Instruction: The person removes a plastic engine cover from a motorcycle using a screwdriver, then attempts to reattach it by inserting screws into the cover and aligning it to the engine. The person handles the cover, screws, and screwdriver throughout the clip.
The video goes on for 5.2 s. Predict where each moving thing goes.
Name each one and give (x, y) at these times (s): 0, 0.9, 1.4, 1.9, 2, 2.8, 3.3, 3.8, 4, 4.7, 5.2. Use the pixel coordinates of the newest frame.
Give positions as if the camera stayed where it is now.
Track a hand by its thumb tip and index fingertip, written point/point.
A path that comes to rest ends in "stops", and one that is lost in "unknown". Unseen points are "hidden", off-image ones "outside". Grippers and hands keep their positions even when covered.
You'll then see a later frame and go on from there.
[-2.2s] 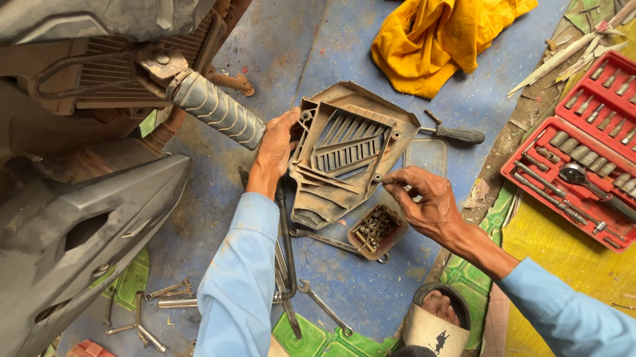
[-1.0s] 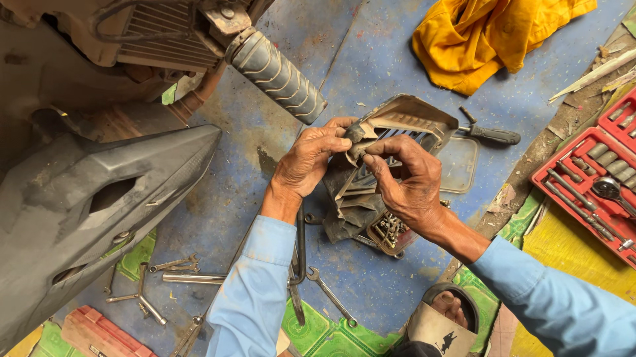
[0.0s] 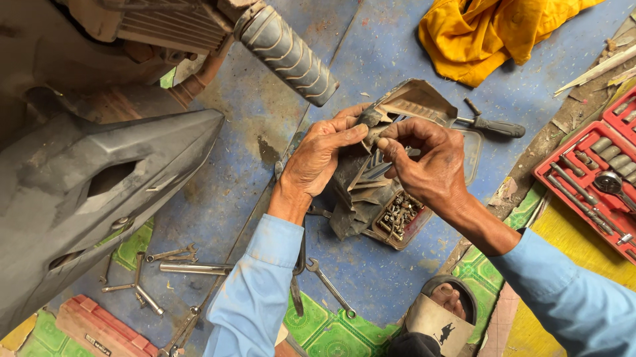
dusty slotted plastic engine cover: (383, 161) (395, 154) (398, 155) (392, 156) (390, 154) (388, 149) (366, 145) (368, 168) (364, 181) (364, 204) (424, 230)
small metal screw: (377, 140) (392, 149) (415, 159) (436, 168) (439, 172) (460, 199) (464, 192) (480, 160) (485, 147) (438, 214) (541, 165)
left hand: (359, 127)/(375, 131) (363, 134)/(372, 121) (367, 133)/(381, 121) (354, 124)/(355, 118) (350, 121)/(351, 116) (356, 131)/(347, 114) (329, 132)/(315, 109) (309, 147)/(314, 125) (309, 159)/(312, 138) (305, 171)/(319, 165) (352, 199)/(353, 182)
right hand: (382, 142)/(385, 140) (401, 151)/(396, 143) (401, 164)/(382, 142) (440, 179)/(435, 171) (435, 207)/(433, 202) (457, 210)/(470, 194) (468, 199)/(471, 192) (491, 166)/(487, 159) (495, 152)/(488, 143) (442, 224)/(448, 217) (560, 174)/(533, 164)

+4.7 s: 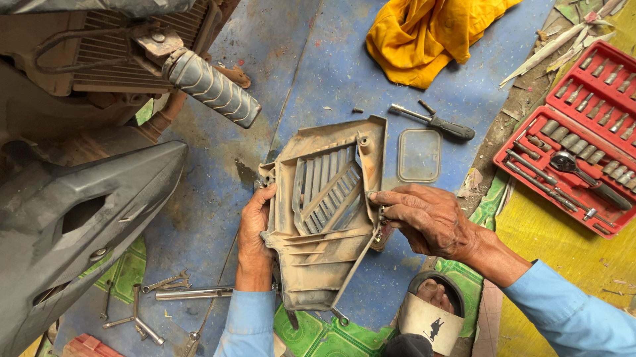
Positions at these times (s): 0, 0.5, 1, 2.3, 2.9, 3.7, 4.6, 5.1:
dusty slotted plastic engine cover: (323, 210) (373, 227) (426, 241) (383, 219) (314, 165) (299, 171) (325, 220) (356, 213)
small metal screw: (383, 210) (455, 155) (502, 117) (419, 103) (373, 63) (386, 47) (412, 72) (427, 86)
left hand: (268, 186)/(285, 179) (309, 206)/(314, 191) (354, 232)/(340, 213) (336, 208)/(379, 172) (318, 204)/(277, 163) (293, 220)/(253, 178) (319, 274)/(277, 238) (313, 322)/(308, 219)
right hand: (390, 220)/(390, 212) (469, 160)/(450, 155) (531, 113)/(490, 128) (432, 97)/(416, 111) (386, 59)/(373, 77) (401, 44)/(387, 52) (412, 95)/(398, 103) (447, 80)/(430, 92)

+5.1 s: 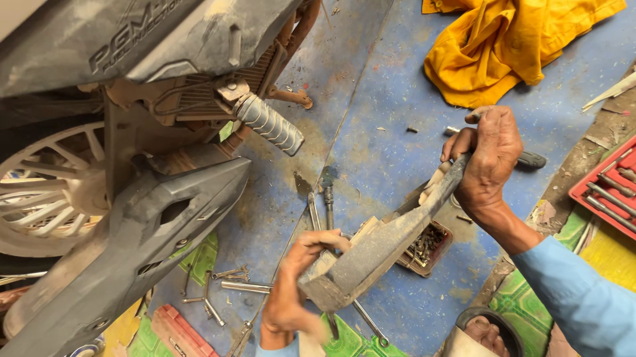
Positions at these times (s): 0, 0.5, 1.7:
dusty slotted plastic engine cover: (383, 238) (404, 248) (350, 179)
small metal screw: (471, 118) (469, 129) (489, 179)
left hand: (326, 330)/(337, 239) (415, 251)/(413, 188) (371, 213)/(377, 201)
right hand: (491, 113)/(475, 123) (486, 126)/(467, 129) (491, 184)/(495, 175)

